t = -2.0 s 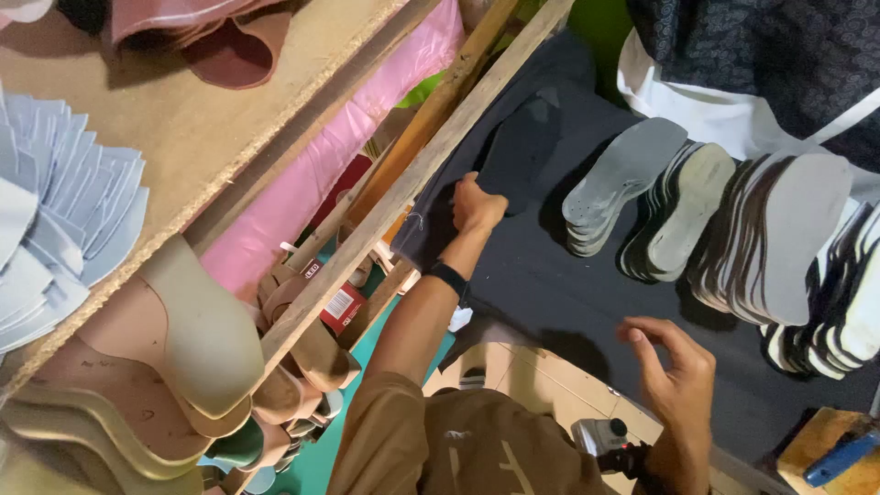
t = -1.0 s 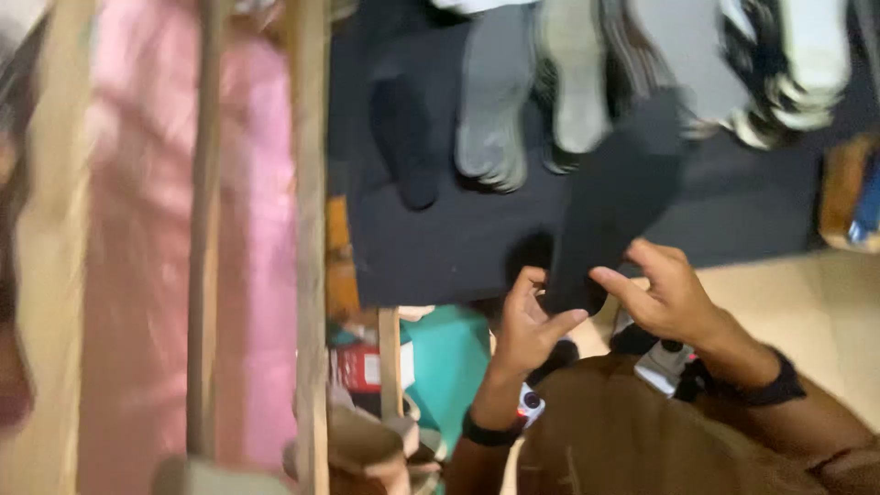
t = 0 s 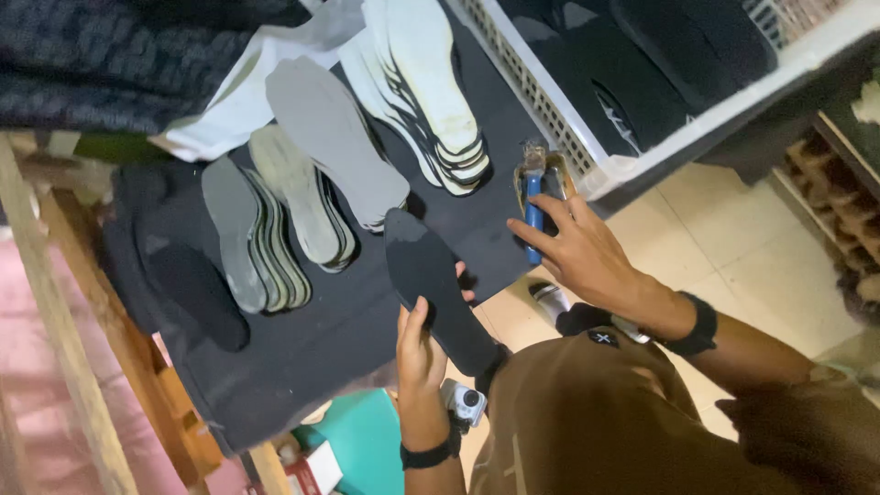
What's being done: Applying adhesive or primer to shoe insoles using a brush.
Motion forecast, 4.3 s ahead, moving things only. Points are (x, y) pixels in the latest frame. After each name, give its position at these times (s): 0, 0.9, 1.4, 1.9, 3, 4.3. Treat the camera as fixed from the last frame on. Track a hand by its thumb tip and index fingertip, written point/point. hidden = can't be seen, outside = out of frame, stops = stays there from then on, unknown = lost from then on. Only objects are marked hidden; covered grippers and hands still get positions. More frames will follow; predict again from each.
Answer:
black insole with gray tip: (437, 292) (468, 271) (478, 299) (477, 310) (490, 298) (474, 307)
blue-handled brush: (533, 203) (583, 213) (577, 208) (622, 209) (527, 278) (533, 329)
left hand: (419, 297)/(432, 266) (448, 281)/(469, 249) (461, 304)/(487, 276) (424, 321)/(479, 274) (442, 293)/(503, 264) (416, 308)/(480, 270)
right hand: (543, 260)/(511, 224) (579, 226)/(585, 208) (568, 228)/(567, 210) (608, 225)/(613, 207) (525, 310)/(523, 297) (540, 357)/(530, 346)

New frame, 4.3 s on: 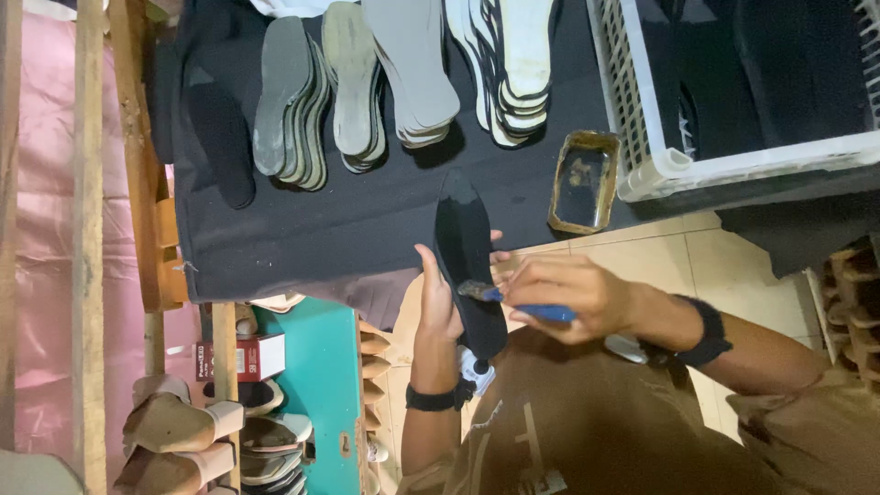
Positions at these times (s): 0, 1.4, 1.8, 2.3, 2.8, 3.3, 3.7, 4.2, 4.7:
black insole with gray tip: (469, 264) (486, 266) (478, 256) (488, 254) (488, 251) (484, 252) (497, 247) (486, 248) (483, 242)
blue-handled brush: (520, 302) (521, 242) (555, 248) (578, 232) (568, 265) (547, 275) (572, 220) (561, 213) (560, 262)
left hand: (414, 247)/(486, 230) (440, 235)/(498, 222) (427, 231)/(482, 210) (437, 226)/(500, 209) (439, 223)/(500, 206) (435, 224)/(501, 210) (449, 223)/(511, 214) (437, 219)/(505, 212) (434, 214)/(501, 204)
right hand: (515, 319)/(508, 303) (514, 260)/(515, 244) (545, 261)/(550, 245) (566, 257)/(568, 234) (559, 279)/(561, 264) (542, 295)/(540, 276) (563, 227)/(572, 209) (546, 235)/(551, 217) (552, 286)/(548, 269)

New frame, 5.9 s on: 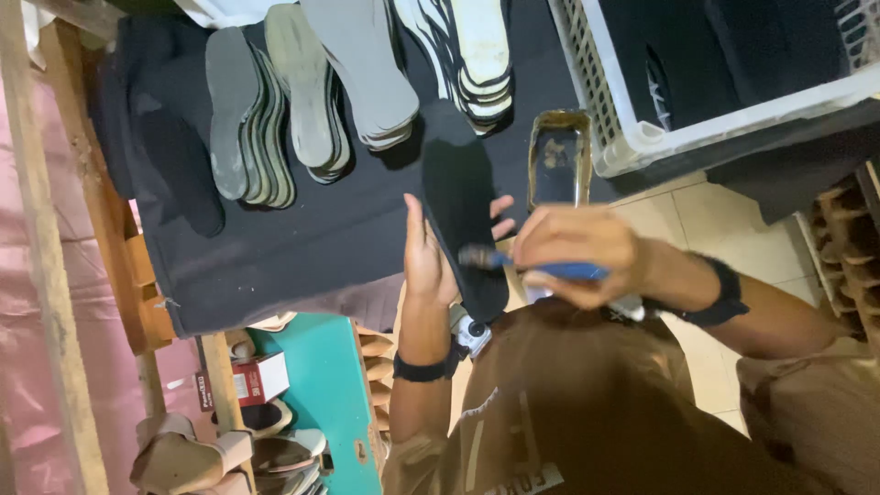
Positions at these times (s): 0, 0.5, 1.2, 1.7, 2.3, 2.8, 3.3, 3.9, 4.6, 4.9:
black insole with gray tip: (462, 210) (422, 213) (404, 227) (367, 232) (331, 228) (346, 230) (329, 238) (309, 246) (324, 240) (345, 230)
blue-handled brush: (533, 264) (448, 292) (415, 280) (384, 362) (361, 378) (360, 365) (350, 339) (332, 377) (363, 381) (403, 323)
left hand: (404, 197)/(473, 176) (375, 198)/(424, 176) (365, 225)/(414, 215) (324, 233)/(385, 224) (292, 231)/(344, 224) (303, 233)/(361, 218) (286, 244)/(344, 224) (269, 253)/(324, 228) (284, 249)/(333, 222) (305, 238)/(358, 214)
right hand: (529, 293)/(521, 274) (449, 307)/(435, 295) (407, 286)/(406, 277) (384, 379)/(381, 365) (359, 395)/(351, 383) (362, 372)/(351, 364) (351, 348)/(343, 341) (330, 382)/(324, 377) (364, 385)/(359, 379) (397, 325)/(397, 320)

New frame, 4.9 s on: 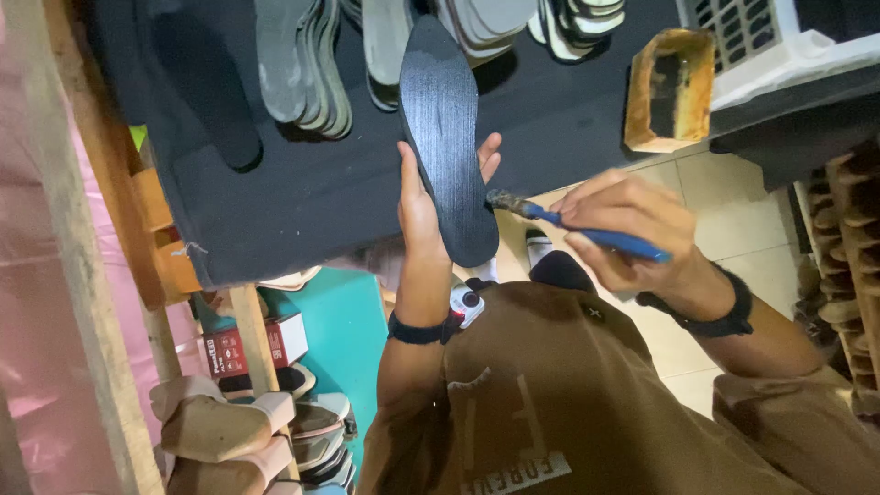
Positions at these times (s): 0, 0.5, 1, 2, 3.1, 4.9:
black insole with gray tip: (445, 140) (477, 147) (510, 156) (590, 164) hidden outside
blue-handled brush: (577, 227) (701, 111) (637, 89) (606, 88) stops
left hand: (399, 146)/(460, 124) (461, 123)/(517, 110) (517, 125)/(574, 120) (608, 109)/(648, 110) (452, 237)/(466, 228) (489, 122)/(500, 118)
right hand: (563, 231)/(571, 222) (741, 90)/(757, 69) (701, 79)/(699, 36) (795, 29)/outside unknown

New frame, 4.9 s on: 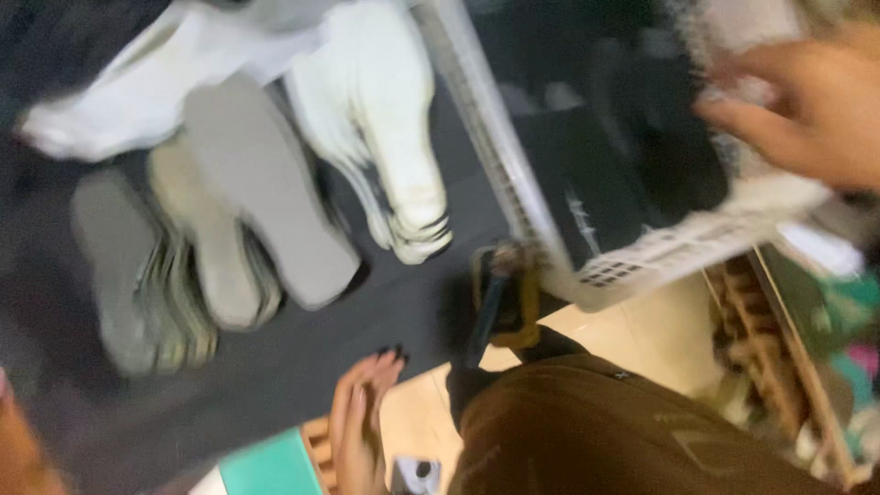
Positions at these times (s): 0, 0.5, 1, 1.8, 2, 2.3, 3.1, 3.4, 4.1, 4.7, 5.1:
black insole with gray tip: (38, 345) (38, 345) (38, 345) (35, 331) (45, 325) (14, 360) outside (222, 467) (337, 408) (347, 412) (350, 403)
blue-handled brush: (491, 302) (491, 302) (491, 302) (491, 302) (491, 302) (491, 302) (491, 302) (491, 302) (435, 340) (461, 395) (377, 448)
left hand: (349, 395)/(366, 368) outside/(196, 486) outside outside outside outside outside outside/(183, 482) (266, 491)/(354, 438) (279, 479)/(346, 443) (294, 467)/(345, 433)

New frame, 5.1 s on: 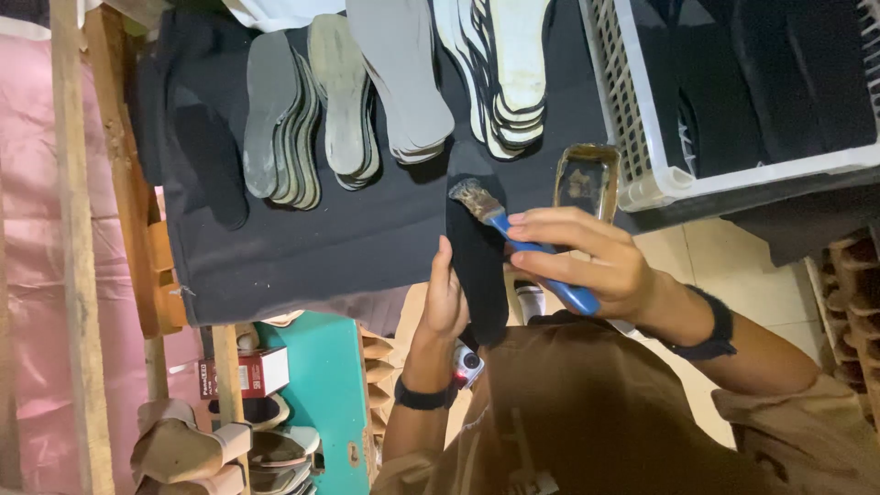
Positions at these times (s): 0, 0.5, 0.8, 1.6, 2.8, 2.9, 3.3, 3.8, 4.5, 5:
black insole with gray tip: (478, 247) (443, 243) (467, 256) (465, 253) (509, 250) (501, 244) (478, 256) (467, 244) (468, 268) (395, 282)
blue-handled brush: (525, 247) (519, 325) (526, 243) (519, 267) (587, 254) (579, 276) (585, 278) (531, 328) (515, 281) (499, 358)
left hand: (442, 238)/(494, 227) (387, 234)/(463, 215) (413, 237)/(493, 231) (409, 230)/(486, 221) (458, 226)/(529, 222) (454, 229)/(519, 220) (433, 246)/(495, 220) (429, 252)/(492, 239) (430, 283)/(469, 263) (360, 301)/(417, 282)
right hand: (522, 277)/(516, 260) (518, 351)/(508, 335) (522, 273)/(515, 247) (528, 289)/(518, 270) (580, 275)/(578, 265) (565, 302)/(563, 293) (555, 311)/(555, 296) (512, 351)/(511, 342) (474, 318)/(468, 309) (429, 416)/(418, 408)

